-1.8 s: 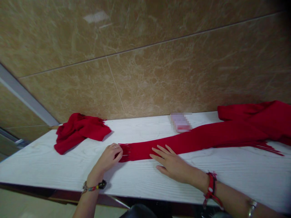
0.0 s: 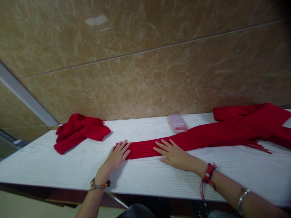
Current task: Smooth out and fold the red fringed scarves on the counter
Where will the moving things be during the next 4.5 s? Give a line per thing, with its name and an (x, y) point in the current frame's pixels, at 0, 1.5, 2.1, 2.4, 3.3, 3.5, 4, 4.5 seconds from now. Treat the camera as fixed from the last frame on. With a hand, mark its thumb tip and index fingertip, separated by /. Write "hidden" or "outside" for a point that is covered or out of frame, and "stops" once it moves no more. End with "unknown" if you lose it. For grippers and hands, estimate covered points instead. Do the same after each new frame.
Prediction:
red fringed scarf: (189, 140) (182, 140) (186, 137) (183, 138) (197, 129) (220, 125) (217, 129) (215, 131)
left hand: (128, 152)/(131, 144) (138, 142)/(137, 143) (162, 140)/(160, 140) (154, 141)/(153, 141) (180, 106)/(178, 108) (216, 93)/(215, 96) (227, 118)/(219, 119) (213, 121)/(206, 118)
right hand: (159, 160)/(153, 149) (151, 156)/(148, 154) (169, 149)/(169, 150) (163, 152)/(163, 152) (198, 116)/(189, 112) (242, 104)/(226, 100) (251, 127)/(238, 120) (249, 128)/(235, 122)

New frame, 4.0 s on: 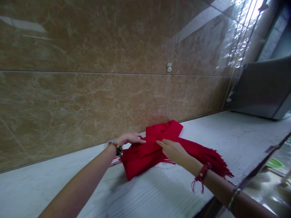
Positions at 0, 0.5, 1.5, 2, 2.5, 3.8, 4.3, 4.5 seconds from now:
red fringed scarf: (143, 155) (142, 157) (142, 158) (123, 174) (59, 198) (69, 194) (69, 194) (67, 195)
left hand: (147, 144)/(144, 144) (138, 149)/(136, 145) (137, 177)/(141, 155) (108, 201)/(120, 171) outside/(57, 194) (71, 216)/(82, 172) (62, 202)/(78, 168) (52, 201)/(74, 171)
right hand: (163, 148)/(156, 142) (162, 149)/(155, 144) (154, 159)/(144, 153) (134, 176)/(124, 169) (64, 207)/(60, 193) (99, 195)/(97, 188) (100, 190)/(102, 186) (100, 188)/(102, 187)

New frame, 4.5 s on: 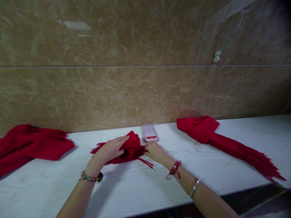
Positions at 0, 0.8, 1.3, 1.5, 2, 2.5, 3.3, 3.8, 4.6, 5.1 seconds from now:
left hand: (121, 150)/(129, 136) (106, 156)/(117, 145) (135, 163)/(140, 154) (129, 159)/(134, 160) (126, 161)/(129, 161) (126, 160)/(129, 161) (128, 159)/(130, 159) (137, 155)/(140, 156) (139, 156)/(140, 155) (136, 159)/(139, 161)
right hand: (145, 152)/(145, 153) (178, 148)/(176, 149) (161, 160)/(153, 156) (164, 158)/(157, 155) (164, 156)/(160, 155) (166, 155)/(161, 156) (166, 155)/(162, 157) (164, 151)/(160, 151) (162, 152)/(160, 153) (166, 158)/(163, 160)

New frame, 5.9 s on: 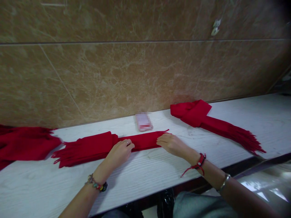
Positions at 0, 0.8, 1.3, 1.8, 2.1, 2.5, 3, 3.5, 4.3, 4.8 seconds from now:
left hand: (130, 149)/(133, 150) (140, 152)/(143, 142) stops
right hand: (160, 144)/(157, 146) (161, 137)/(158, 138) (177, 132)/(176, 136) (173, 139)/(172, 143) (175, 138)/(172, 141) (178, 142)/(176, 147) (170, 140)/(167, 144) (178, 134)/(174, 137) (168, 139)/(163, 142) (175, 131)/(171, 133)

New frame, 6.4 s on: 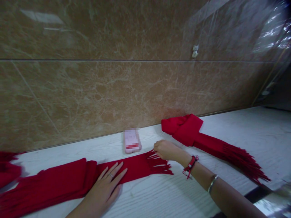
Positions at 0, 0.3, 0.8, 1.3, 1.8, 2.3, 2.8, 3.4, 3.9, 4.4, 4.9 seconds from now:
right hand: (158, 152)/(157, 154) (156, 152)/(150, 154) (159, 151)/(156, 154) (163, 148)/(161, 151) (160, 149)/(158, 154) (156, 154)/(152, 158) (152, 161)/(149, 166) (153, 155)/(149, 158) (154, 152)/(149, 153) (154, 159)/(150, 161) (160, 154)/(156, 158)

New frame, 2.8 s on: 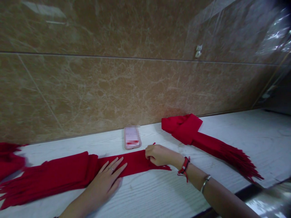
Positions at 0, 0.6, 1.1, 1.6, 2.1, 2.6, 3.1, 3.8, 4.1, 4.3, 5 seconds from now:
right hand: (151, 157)/(148, 162) (153, 152)/(149, 154) (154, 148)/(149, 149) (153, 155)/(149, 157) (159, 151)/(155, 154) (166, 147)/(162, 150) (167, 147)/(166, 149) (166, 148)/(165, 151) (155, 157)/(150, 161) (163, 153)/(162, 156) (155, 157)/(153, 160)

